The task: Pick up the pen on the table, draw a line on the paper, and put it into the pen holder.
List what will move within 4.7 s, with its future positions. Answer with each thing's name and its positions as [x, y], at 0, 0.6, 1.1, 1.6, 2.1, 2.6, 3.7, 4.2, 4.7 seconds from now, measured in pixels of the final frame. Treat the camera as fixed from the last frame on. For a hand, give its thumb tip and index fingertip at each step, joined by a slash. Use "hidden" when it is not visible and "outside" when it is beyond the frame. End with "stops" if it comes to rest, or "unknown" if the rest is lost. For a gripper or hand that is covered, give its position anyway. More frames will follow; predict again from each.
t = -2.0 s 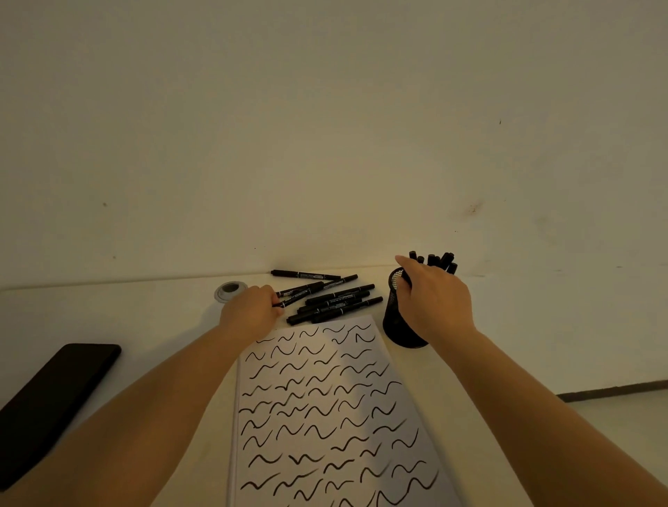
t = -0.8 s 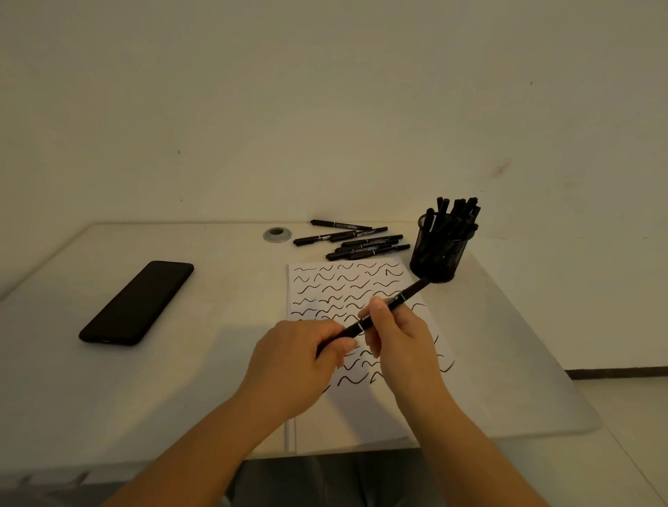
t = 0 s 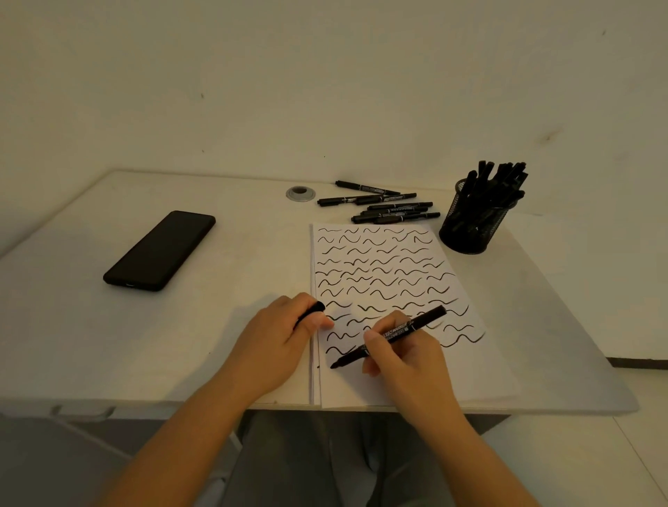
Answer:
black marker pen: [389, 337] [439, 323] [386, 319] [361, 315] [363, 319] [350, 301] [529, 141] [499, 157] [471, 187]
left hand: [323, 310]/[329, 324] [332, 330]/[336, 328] [336, 335]/[343, 334] [330, 322]/[335, 332] [331, 316]/[335, 345] [310, 293]/[313, 305] [371, 207]/[368, 201] [370, 220]/[367, 212] [365, 217]/[360, 215]
right hand: [363, 328]/[363, 342] [420, 309]/[414, 317] [384, 305]/[382, 312] [347, 311]/[344, 313] [344, 323]/[343, 320] [384, 300]/[385, 295] [513, 150]/[575, 78] [489, 161]/[514, 111] [472, 185]/[472, 161]

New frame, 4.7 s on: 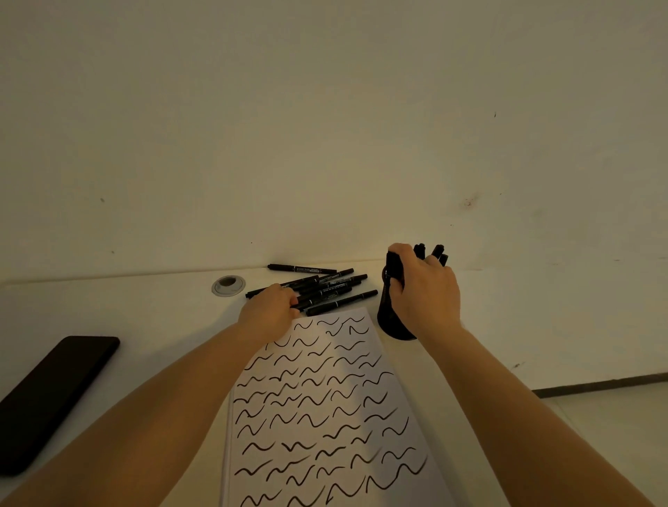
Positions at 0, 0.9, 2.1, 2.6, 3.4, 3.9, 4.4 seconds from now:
black marker pen: [318, 297] [342, 388] [370, 489] [405, 489] [355, 503] [367, 502] [350, 438]
left hand: [298, 306]/[294, 303] [302, 418]/[318, 427] [252, 493]/[265, 493] outside/[286, 488] outside/[310, 502] outside [313, 437]/[311, 449]
right hand: [397, 274]/[393, 249] [326, 385]/[303, 400] [326, 497]/outside [373, 486]/[362, 489] outside outside [376, 455]/[353, 485]

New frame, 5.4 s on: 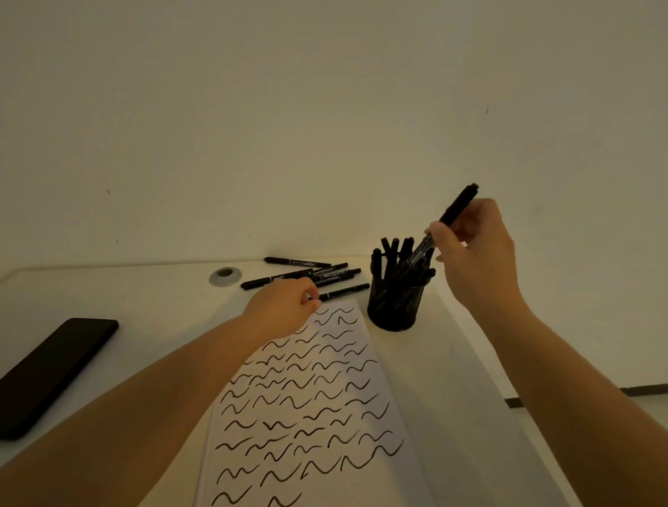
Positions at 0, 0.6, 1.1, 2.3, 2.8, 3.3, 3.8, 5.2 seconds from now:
black marker pen: [438, 230] [422, 248] [401, 268] hidden hidden hidden hidden hidden
black marker pen: [337, 294] [341, 293] [339, 294] [352, 397] [343, 447] [389, 465] [398, 475] [341, 488]
left hand: [320, 295]/[319, 291] [328, 298]/[326, 285] [324, 291]/[319, 289] [313, 423]/[319, 404] [295, 467]/outside [258, 461]/[281, 456] [262, 458]/[281, 454] [289, 499]/outside
right hand: [432, 220]/[448, 208] [415, 248]/[429, 202] [404, 257]/[393, 224] [345, 380]/[324, 393] [329, 422]/[306, 454] [356, 455]/[356, 459] [364, 463]/[364, 479] [315, 494]/[307, 488]

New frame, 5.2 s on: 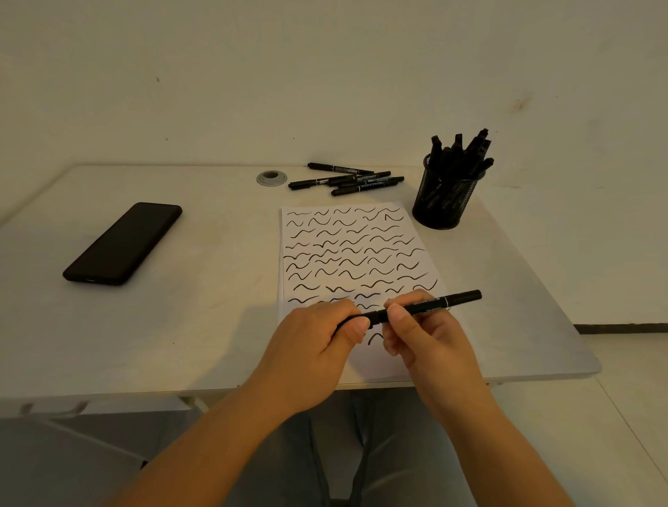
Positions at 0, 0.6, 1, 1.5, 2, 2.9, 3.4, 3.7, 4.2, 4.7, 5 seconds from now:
black marker pen: [411, 310] [406, 288] [395, 248] [474, 151] [485, 138] [468, 155] hidden hidden hidden hidden hidden
black marker pen: [363, 188] [363, 188] [363, 188] [363, 188] [369, 185] [364, 178] [398, 227] [413, 252] [500, 282] [467, 311] [523, 312]
left hand: [367, 316]/[365, 338] [362, 287]/[366, 302] [382, 234]/[377, 242] [364, 182]/[361, 186] [356, 187]/[355, 180] [346, 179]/[341, 182] [372, 240]/[378, 250] [377, 270]/[378, 289] [337, 262]/[349, 288] [354, 291]/[355, 293] [353, 289]/[356, 292]
right hand: [392, 310]/[381, 311] [390, 282]/[380, 298] [382, 257]/[385, 240] [471, 141]/[479, 133] [484, 132]/[505, 96] [469, 162]/[475, 135] [399, 216]/[381, 227] [395, 241]/[374, 263] [461, 276]/[455, 289] [432, 310]/[435, 316] [479, 297]/[482, 301]

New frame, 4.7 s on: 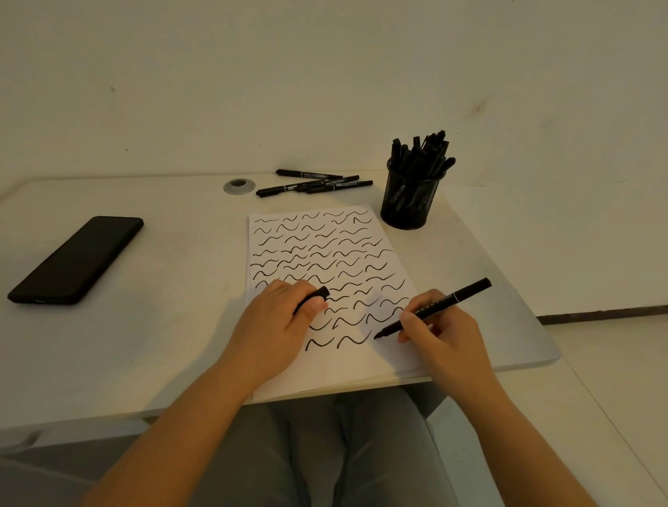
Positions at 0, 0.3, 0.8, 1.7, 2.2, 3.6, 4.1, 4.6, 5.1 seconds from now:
black marker pen: [433, 308] [485, 306] [463, 310] [413, 307] [412, 296] [430, 138] [413, 163] [412, 159] hidden
black marker pen: [340, 186] [340, 186] [340, 186] [340, 186] [340, 186] [344, 186] [345, 193] [341, 180] [355, 235]
left hand: [320, 295]/[324, 298] [319, 294]/[325, 296] [289, 271]/[305, 278] [362, 319]/[363, 307] [363, 297]/[365, 333] [326, 181]/[324, 179] [335, 187]/[329, 183] [325, 178]/[319, 177] [335, 249]/[335, 242]
right hand: [399, 310]/[401, 316] [443, 293]/[446, 297] [428, 297]/[426, 302] [389, 294]/[380, 302] [380, 297]/[366, 301] [423, 135]/[434, 111] [405, 169]/[412, 136] [412, 157]/[418, 132] [345, 218]/[330, 220]

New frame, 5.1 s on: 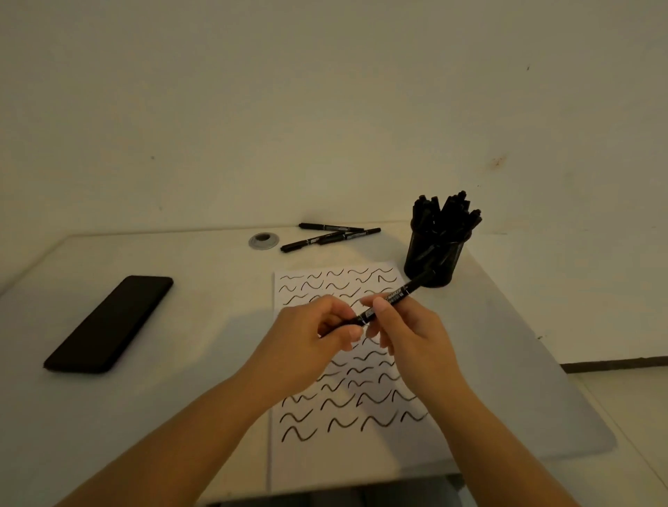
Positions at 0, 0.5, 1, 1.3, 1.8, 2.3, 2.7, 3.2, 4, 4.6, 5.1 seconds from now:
black marker pen: [382, 305] [400, 363] [523, 349] [511, 377] [503, 387] [521, 402] [459, 408] [389, 417] [363, 440] [356, 339] [403, 254]
left hand: [363, 327]/[364, 321] [366, 393]/[367, 417] [348, 388]/[344, 370] [368, 396]/[368, 381] [374, 392]/[370, 384] [399, 425]/[395, 393] [386, 444]/[384, 411] [337, 427]/[343, 452] [300, 419]/[305, 474] [336, 344]/[336, 357] [389, 248]/[385, 246]
right hand: [374, 296]/[358, 297] [380, 348]/[359, 374] [489, 321]/[470, 336] [476, 360]/[472, 376] [462, 377]/[463, 395] [481, 379]/[471, 401] [435, 387]/[422, 404] [358, 414]/[344, 422] [319, 437]/[307, 467] [356, 346]/[363, 334] [385, 259]/[391, 251]

